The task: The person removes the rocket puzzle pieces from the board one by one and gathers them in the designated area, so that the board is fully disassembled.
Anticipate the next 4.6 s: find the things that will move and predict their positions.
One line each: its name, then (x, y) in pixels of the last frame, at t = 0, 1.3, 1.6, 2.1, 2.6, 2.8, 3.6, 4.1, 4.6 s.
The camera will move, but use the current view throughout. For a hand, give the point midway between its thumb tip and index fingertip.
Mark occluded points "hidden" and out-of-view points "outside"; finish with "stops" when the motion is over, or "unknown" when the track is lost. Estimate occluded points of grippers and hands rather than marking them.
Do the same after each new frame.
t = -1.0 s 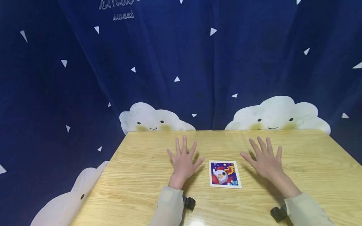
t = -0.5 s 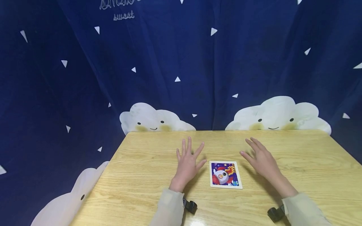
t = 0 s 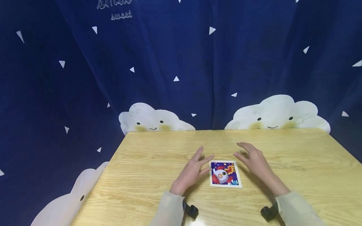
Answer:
left hand: (214, 162) (218, 174) stops
right hand: (237, 148) (218, 163) (217, 163) (217, 163) (216, 163) (217, 163) (217, 162) stops

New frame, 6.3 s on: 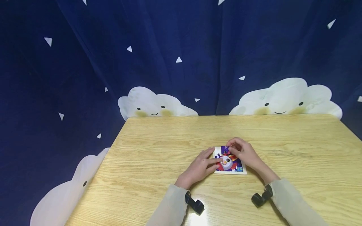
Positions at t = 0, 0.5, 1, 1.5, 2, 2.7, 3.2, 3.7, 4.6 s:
purple corner puzzle piece: (225, 150) (231, 149) (238, 149) (247, 150) (255, 150) (259, 150) stops
right hand: (229, 147) (235, 147) (242, 147) (250, 147) (259, 148) (262, 148) stops

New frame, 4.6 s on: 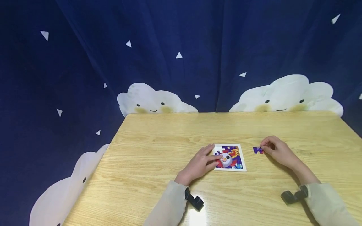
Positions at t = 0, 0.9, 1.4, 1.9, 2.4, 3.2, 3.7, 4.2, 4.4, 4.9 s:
right hand: (263, 146) (246, 148) (233, 148) (227, 148) (227, 150) (227, 149) (227, 149) (228, 148) (227, 148) (229, 145)

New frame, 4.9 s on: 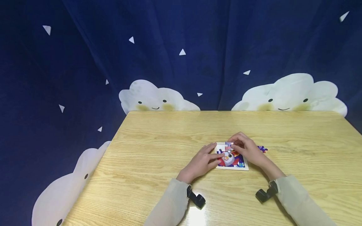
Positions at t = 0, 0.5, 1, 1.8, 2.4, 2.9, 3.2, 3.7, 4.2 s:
purple and red edge puzzle piece: (229, 146) (234, 145) (244, 146) (264, 147) (273, 149) stops
right hand: (231, 144) (235, 143) (247, 143) (265, 145) (275, 145) stops

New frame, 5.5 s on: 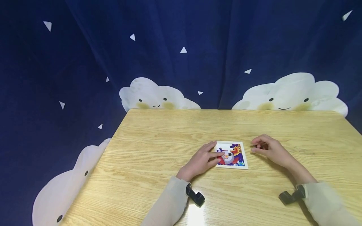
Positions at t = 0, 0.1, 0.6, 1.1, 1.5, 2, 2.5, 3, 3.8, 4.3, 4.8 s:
right hand: (252, 146) (249, 147) (236, 147) (236, 148) (237, 148) (237, 148) (238, 146) (240, 146) (240, 147) (240, 148) (239, 144)

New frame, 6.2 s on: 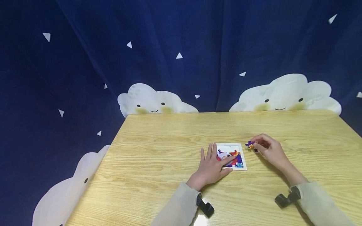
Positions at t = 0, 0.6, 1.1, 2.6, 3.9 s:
purple corner puzzle piece with orange flame: (251, 145) (268, 146) (280, 147) (284, 149) (283, 150)
right hand: (253, 142) (270, 143) (283, 144) (287, 145) (286, 148)

